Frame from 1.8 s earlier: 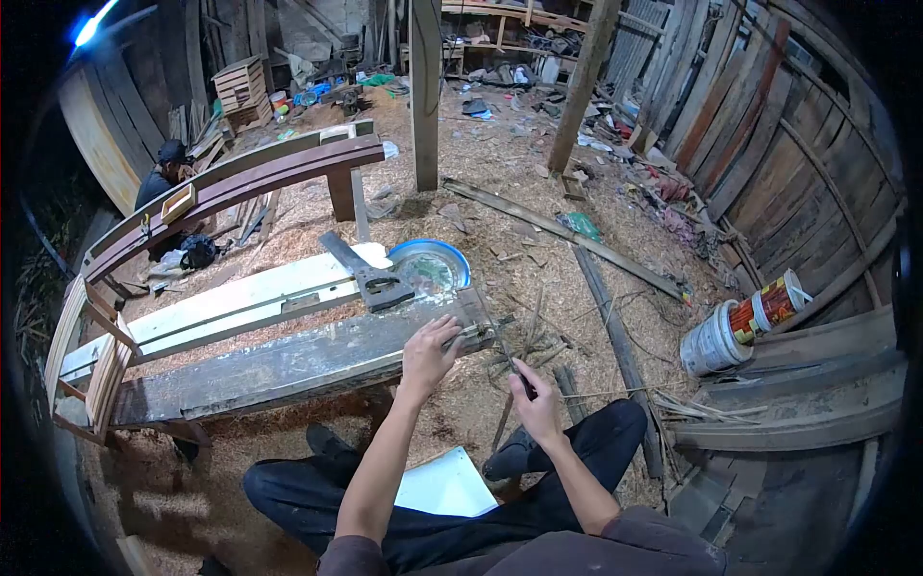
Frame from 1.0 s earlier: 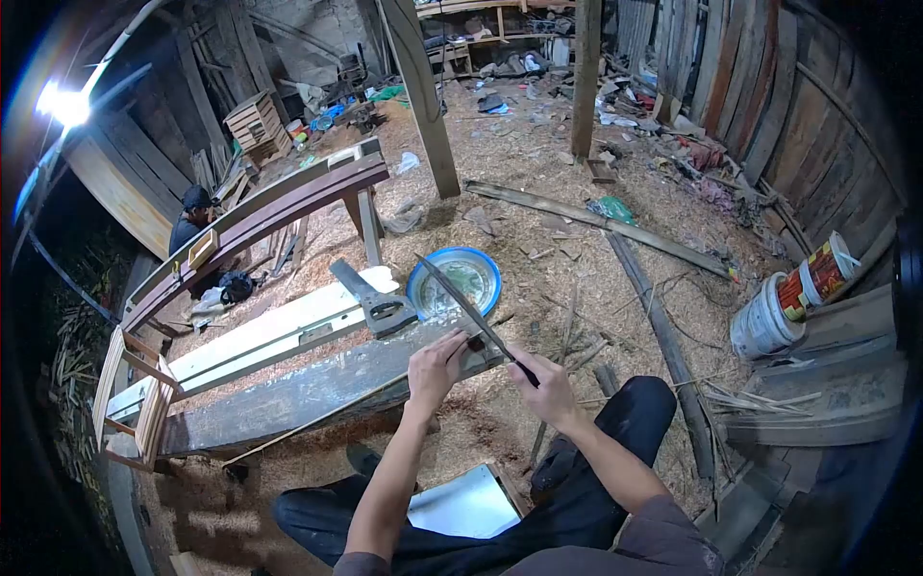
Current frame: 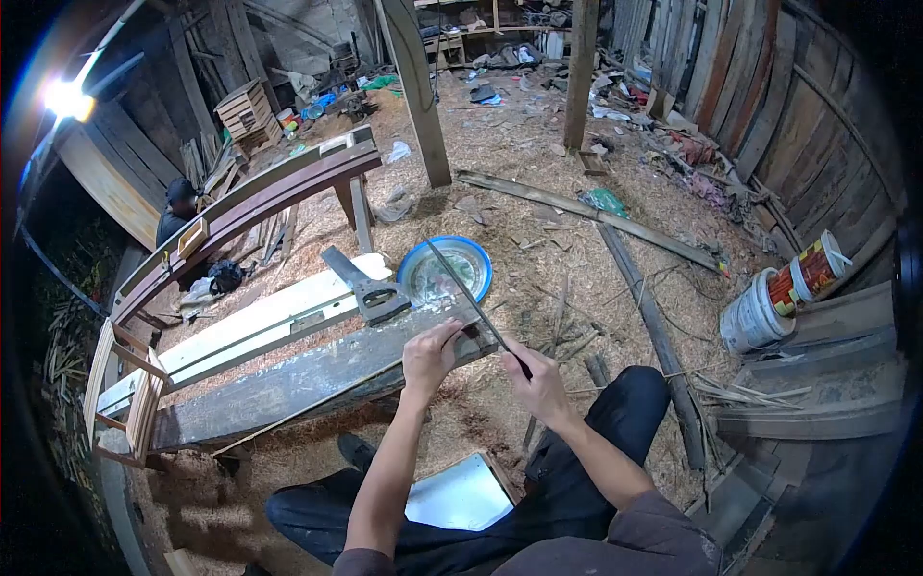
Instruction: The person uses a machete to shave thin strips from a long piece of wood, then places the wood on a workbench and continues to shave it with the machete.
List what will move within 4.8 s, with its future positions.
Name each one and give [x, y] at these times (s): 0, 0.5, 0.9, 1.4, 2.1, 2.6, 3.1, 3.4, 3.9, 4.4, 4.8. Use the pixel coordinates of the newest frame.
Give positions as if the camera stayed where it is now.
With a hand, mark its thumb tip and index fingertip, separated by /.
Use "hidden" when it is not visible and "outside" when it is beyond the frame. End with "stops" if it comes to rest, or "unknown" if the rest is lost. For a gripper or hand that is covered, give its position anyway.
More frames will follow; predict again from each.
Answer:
machete with black handle: [480, 311] [480, 313] [482, 309] [473, 318] [481, 312] [514, 304] [503, 312] [497, 312] [488, 315] [482, 313] [427, 345]
long thin wooden strip: [353, 386] [351, 387] [353, 388] [350, 389] [353, 387] [373, 380] [370, 386] [369, 388] [368, 380] [350, 386] [352, 382]
left hand: [453, 337]/[457, 325] [453, 337]/[458, 324] [453, 336]/[458, 324] [452, 337]/[457, 325] [459, 333]/[456, 323] [476, 333]/[470, 323] [450, 350]/[446, 333] [464, 341]/[461, 331] [455, 345]/[449, 331] [428, 355]/[424, 341] [419, 357]/[418, 344]
right hand: [504, 358]/[506, 336] [504, 360]/[507, 338] [506, 351]/[505, 333] [500, 359]/[502, 340] [507, 356]/[508, 341] [533, 342]/[534, 333] [524, 356]/[529, 342] [519, 356]/[525, 340] [511, 355]/[514, 341] [498, 360]/[504, 344] [460, 395]/[462, 371]

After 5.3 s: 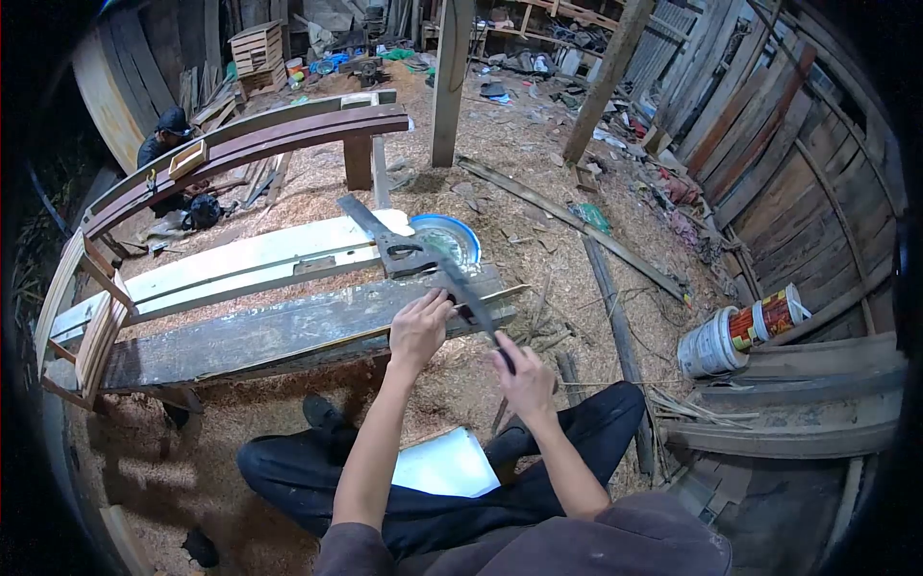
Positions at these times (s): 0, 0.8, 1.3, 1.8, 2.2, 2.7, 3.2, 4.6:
machete with black handle: [472, 302] [468, 297] [464, 301] [468, 302] [485, 301] [472, 308] [495, 306] [549, 294]
long thin wooden strip: [363, 334] [369, 334] [373, 333] [373, 335] [373, 335] [375, 337] stops
right hand: [495, 356]/[502, 333] [479, 362]/[497, 359] [485, 356]/[501, 360] [491, 359]/[506, 361] [501, 351]/[514, 354] [495, 363]/[509, 358] [512, 356]/[524, 355] [545, 338]/[556, 332]

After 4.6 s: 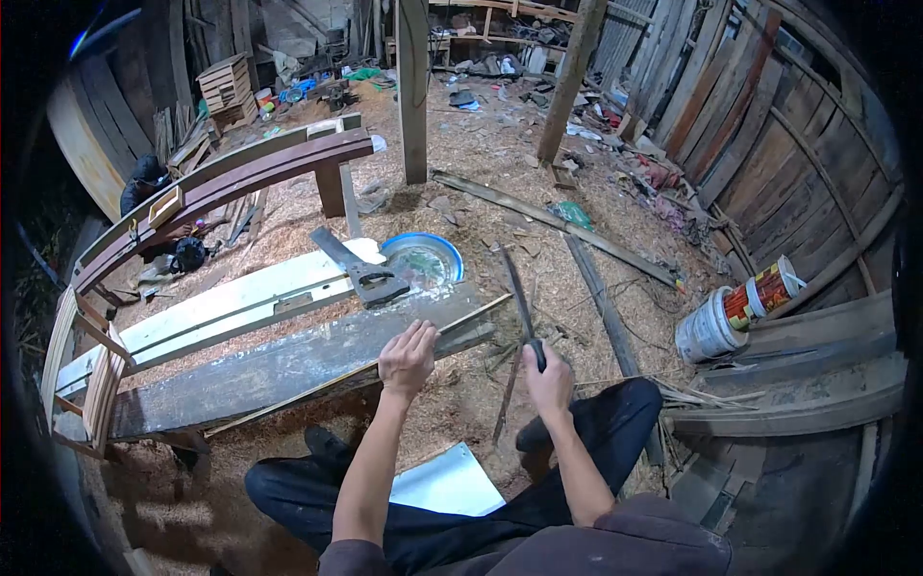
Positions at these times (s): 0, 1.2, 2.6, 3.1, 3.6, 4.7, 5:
machete with black handle: [522, 308] [470, 335] [526, 304] [471, 335] [454, 334] [481, 325] [510, 323]
long thin wooden strip: [361, 370] [360, 368] [365, 367] [370, 365] [365, 366] [376, 368] [389, 368]
right hand: [522, 353]/[534, 345] [492, 386]/[503, 364] [530, 345]/[540, 328] [492, 388]/[499, 362] [481, 380]/[484, 354] [503, 369]/[505, 347] [522, 361]/[525, 340]

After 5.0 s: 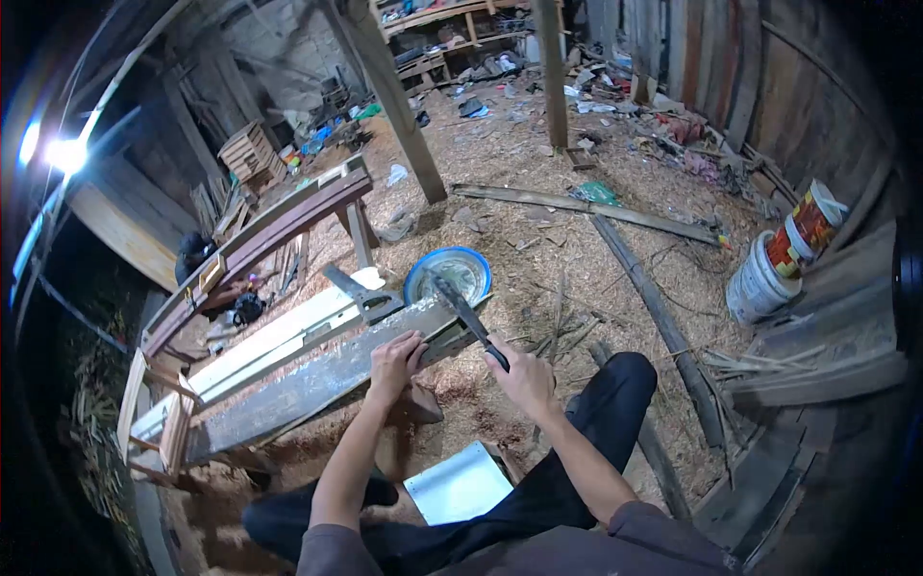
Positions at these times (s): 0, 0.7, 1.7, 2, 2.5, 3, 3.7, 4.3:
machete with black handle: [472, 321] [457, 327] [443, 314] [452, 315] [477, 285] [471, 300] [462, 307] [456, 317]
long thin wooden strip: [374, 374] [371, 377] [375, 355] [375, 358] [371, 360] [375, 356] stops
left hand: [421, 343]/[417, 337] [416, 347]/[418, 338] [424, 334]/[425, 309] [429, 330]/[431, 316] stops
right hand: [487, 356]/[493, 335] [476, 362]/[479, 343] [454, 359]/[466, 342] [462, 352]/[479, 333] [482, 317]/[499, 303] [474, 340]/[495, 328] [467, 354]/[485, 349] [476, 358]/[484, 352]

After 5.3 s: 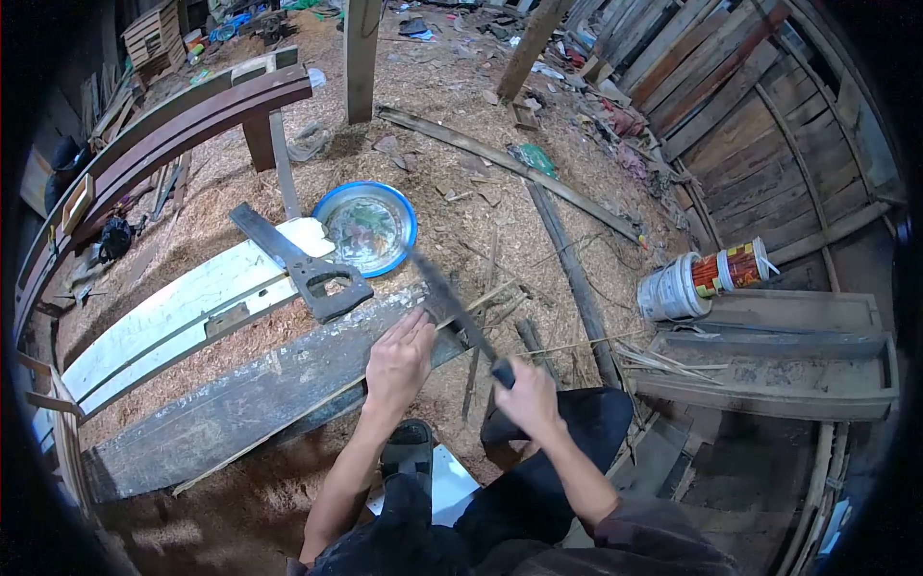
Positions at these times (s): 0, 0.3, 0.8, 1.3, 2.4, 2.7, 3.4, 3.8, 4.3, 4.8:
machete with black handle: [461, 317] [440, 325] [473, 299] [449, 314] [485, 299] [476, 301] [443, 327] [454, 318] [450, 316] [447, 334]
long thin wooden strip: [350, 386] [350, 384] [350, 385] [358, 373] [357, 368] stops
right hand: [499, 381]/[503, 370] [492, 390]/[496, 375] [503, 365]/[512, 355] [491, 377]/[496, 363] [516, 363]/[523, 358] [499, 372]/[507, 360] [492, 386]/[498, 371] [496, 382]/[500, 368] [488, 386]/[496, 374] [493, 395]/[500, 384]

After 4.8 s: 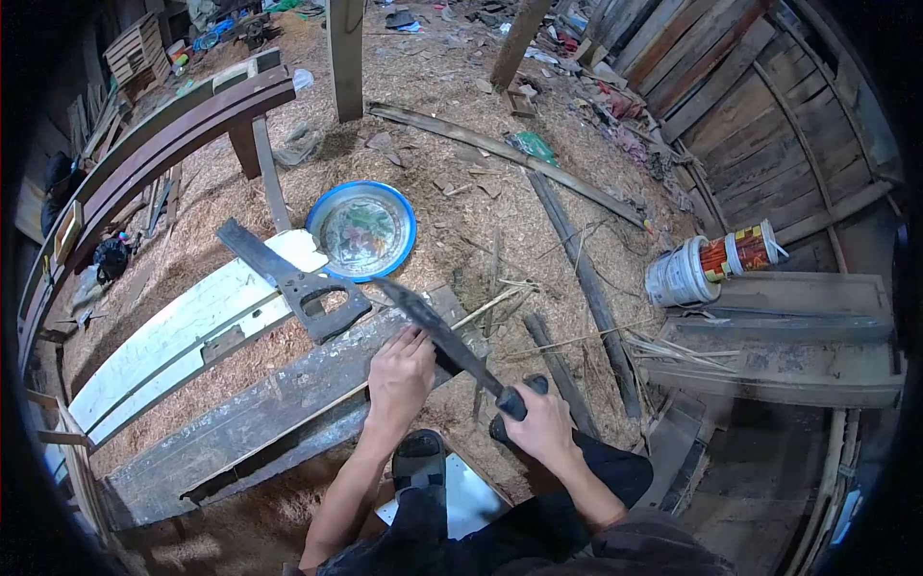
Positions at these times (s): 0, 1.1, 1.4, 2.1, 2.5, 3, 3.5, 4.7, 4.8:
machete with black handle: [453, 346] [507, 313] [472, 335] [474, 334] [479, 319] [518, 302] [465, 329] [482, 309] [476, 323]
left hand: [421, 357]/[428, 343] [432, 351]/[440, 336] stops
right hand: [505, 408]/[511, 396] [532, 381]/[538, 367] [513, 401]/[521, 385] [508, 395]/[519, 381] [511, 386]/[519, 374] [528, 375]/[539, 374] [507, 390]/[513, 378] [504, 374]/[516, 367] [509, 375]/[524, 372]

